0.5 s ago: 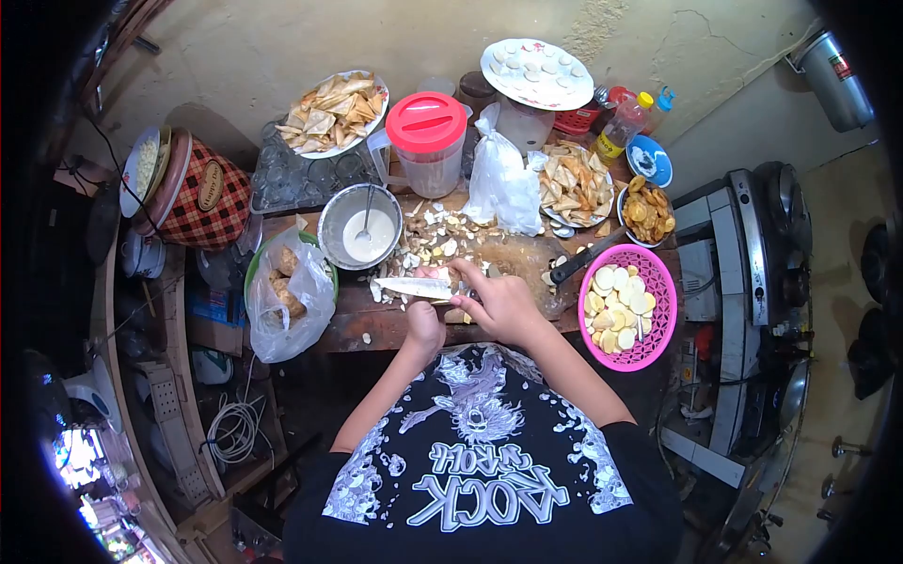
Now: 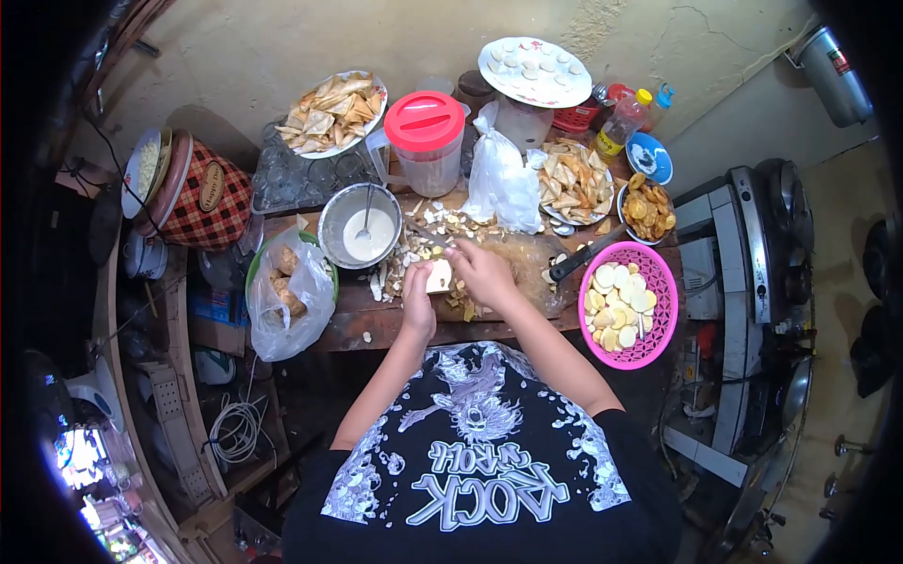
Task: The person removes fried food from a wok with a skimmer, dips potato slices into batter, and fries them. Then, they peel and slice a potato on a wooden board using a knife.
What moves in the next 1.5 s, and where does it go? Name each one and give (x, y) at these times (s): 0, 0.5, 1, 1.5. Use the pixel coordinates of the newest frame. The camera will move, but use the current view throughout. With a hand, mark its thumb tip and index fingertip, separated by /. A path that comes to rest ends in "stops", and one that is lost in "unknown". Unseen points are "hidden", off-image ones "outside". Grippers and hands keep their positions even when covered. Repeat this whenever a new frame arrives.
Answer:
kitchen knife with steel blade: (446, 255) (423, 267) (442, 254) (424, 287)
right hand: (450, 256)/(456, 242) (450, 281)/(445, 254) (454, 257)/(445, 251) (450, 297)/(449, 258)

